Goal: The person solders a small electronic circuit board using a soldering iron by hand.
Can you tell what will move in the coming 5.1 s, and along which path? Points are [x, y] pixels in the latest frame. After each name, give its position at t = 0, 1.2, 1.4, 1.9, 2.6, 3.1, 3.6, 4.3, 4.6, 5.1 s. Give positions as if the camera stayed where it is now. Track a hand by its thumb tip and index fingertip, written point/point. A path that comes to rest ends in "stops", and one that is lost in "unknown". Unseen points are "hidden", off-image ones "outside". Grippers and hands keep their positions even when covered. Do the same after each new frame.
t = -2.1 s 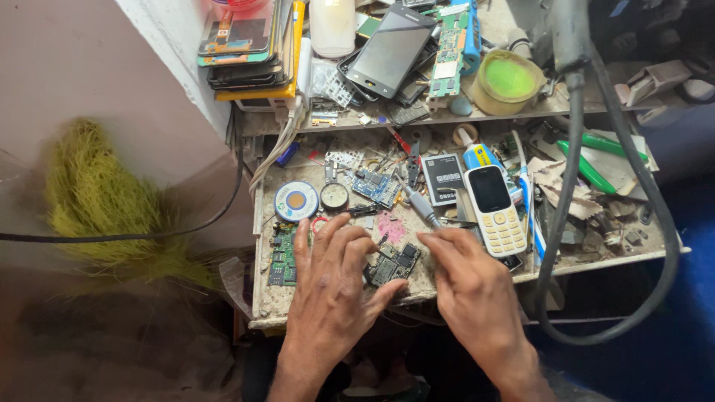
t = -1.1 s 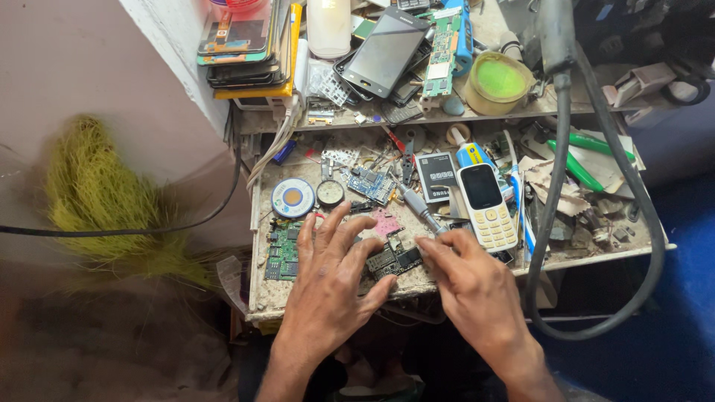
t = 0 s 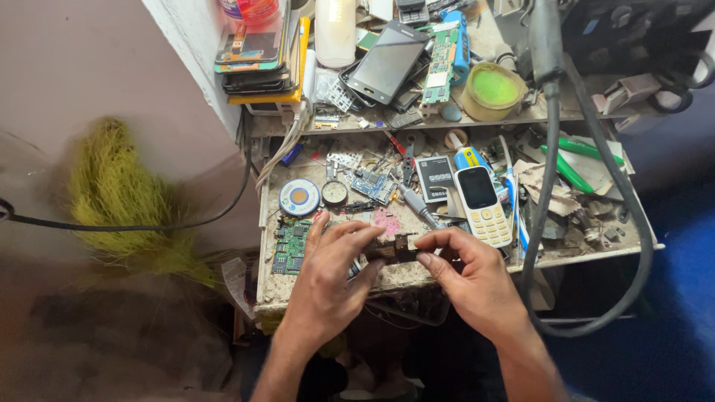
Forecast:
small black circuit board: [393, 249] [406, 341] [409, 344] [415, 345] stops
left hand: [381, 267]/[381, 226] [386, 353]/[369, 308] [389, 353]/[371, 308] [393, 353]/[371, 306] [395, 353]/[368, 303] [398, 354]/[366, 301] [399, 351]/[370, 300] stops
right hand: [420, 260]/[416, 246] [443, 340]/[429, 332] [446, 341]/[432, 335] [451, 343]/[438, 337] [453, 342]/[438, 336] [454, 339]/[441, 335] [455, 338]/[441, 334] [456, 341]/[441, 335] [456, 341]/[443, 335] [454, 343]/[438, 338]

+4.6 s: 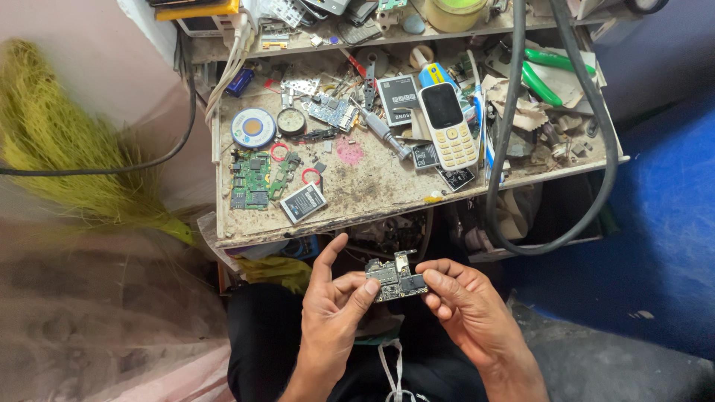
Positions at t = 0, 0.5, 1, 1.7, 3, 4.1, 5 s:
small black circuit board: [395, 279] [393, 278] [392, 279] [392, 282] [390, 284] [403, 307] [405, 305]
left hand: [374, 283]/[345, 238] [372, 281]/[343, 237] [372, 284]/[333, 241] [370, 286]/[340, 244] [374, 290]/[335, 247] [408, 326]/[401, 306] [408, 323]/[401, 305]

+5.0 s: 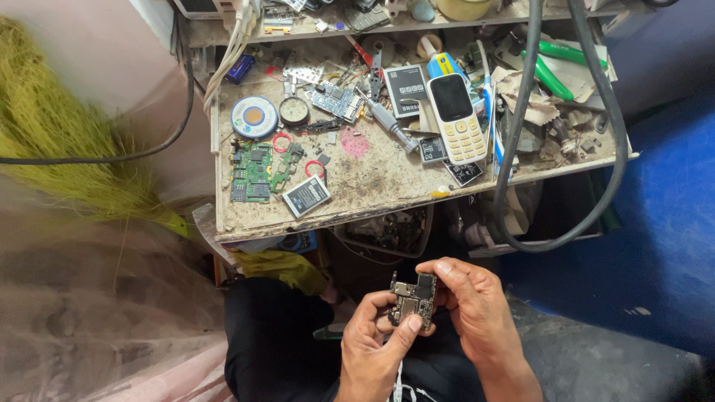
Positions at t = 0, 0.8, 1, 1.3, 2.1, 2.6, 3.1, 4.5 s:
small black circuit board: [412, 300] [413, 299] [413, 298] [408, 292] [379, 187] stops
left hand: [416, 318]/[408, 300] [415, 318]/[409, 296] [416, 317]/[410, 296] [407, 311]/[390, 281] [332, 181]/[318, 179] [335, 175]/[323, 171] [333, 171]/[325, 169] [391, 232]/[390, 230]
right hand: [442, 264]/[420, 272] [446, 265]/[421, 275] [447, 265]/[423, 275] [435, 273]/[427, 265] [406, 185]/[405, 171] [424, 181]/[421, 163] [455, 207]/[451, 187] [409, 230]/[399, 230]

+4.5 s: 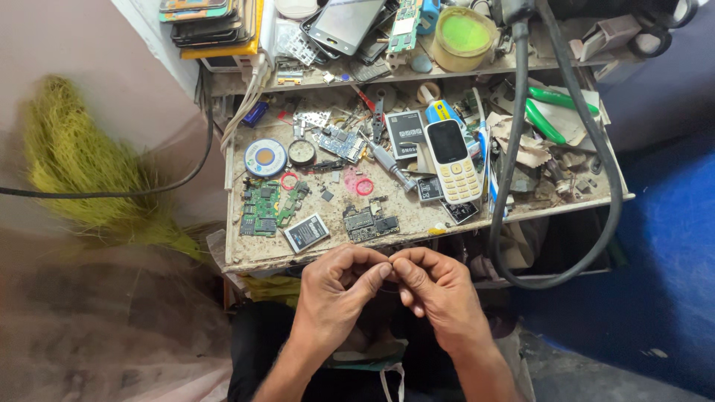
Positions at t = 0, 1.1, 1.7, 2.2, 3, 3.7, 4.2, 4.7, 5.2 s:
left hand: [383, 268]/[383, 266] [319, 308]/[314, 299] [363, 254]/[360, 247] [361, 254]/[362, 240] stops
right hand: [403, 264]/[393, 264] [462, 299]/[463, 293] [387, 238]/[384, 223] [386, 241]/[386, 219] [389, 240]/[392, 219] [393, 240]/[384, 224] [393, 239]/[383, 229] [390, 241]/[391, 222] [394, 242]/[383, 233]

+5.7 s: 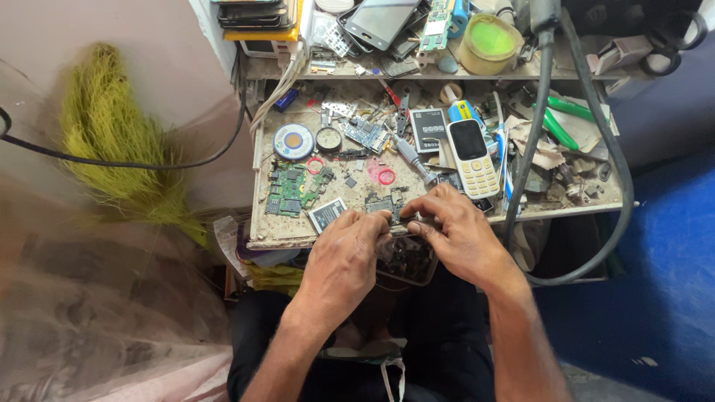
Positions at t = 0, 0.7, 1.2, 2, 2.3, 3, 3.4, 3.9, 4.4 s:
left hand: [386, 237]/[386, 219] [386, 238]/[386, 220] [386, 238]/[386, 220] [385, 237]/[385, 221] [385, 238]/[385, 219] [385, 236]/[384, 218] [370, 224]/[365, 218] [375, 219]/[368, 212] [386, 215]/[381, 208]
right hand: [410, 230]/[406, 214] [409, 229]/[407, 215] [411, 230]/[406, 217] [410, 232]/[407, 218] [424, 234]/[420, 220] [420, 216]/[413, 194] [406, 195]/[409, 168] [414, 195]/[419, 176] [438, 207]/[430, 195]

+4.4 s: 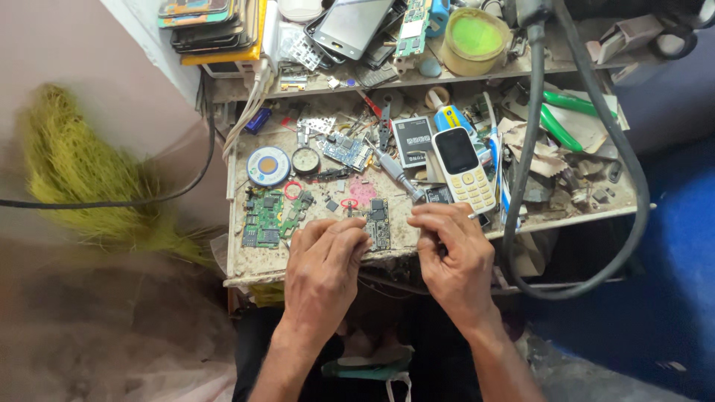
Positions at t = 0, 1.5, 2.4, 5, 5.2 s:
left hand: [368, 241]/[361, 234] [394, 311]/[386, 297] [369, 323]/[356, 316] [54, 400]/outside [88, 370]/[53, 373]
right hand: [426, 228]/[415, 217] [401, 307]/[394, 307] [380, 315]/[386, 321] unknown

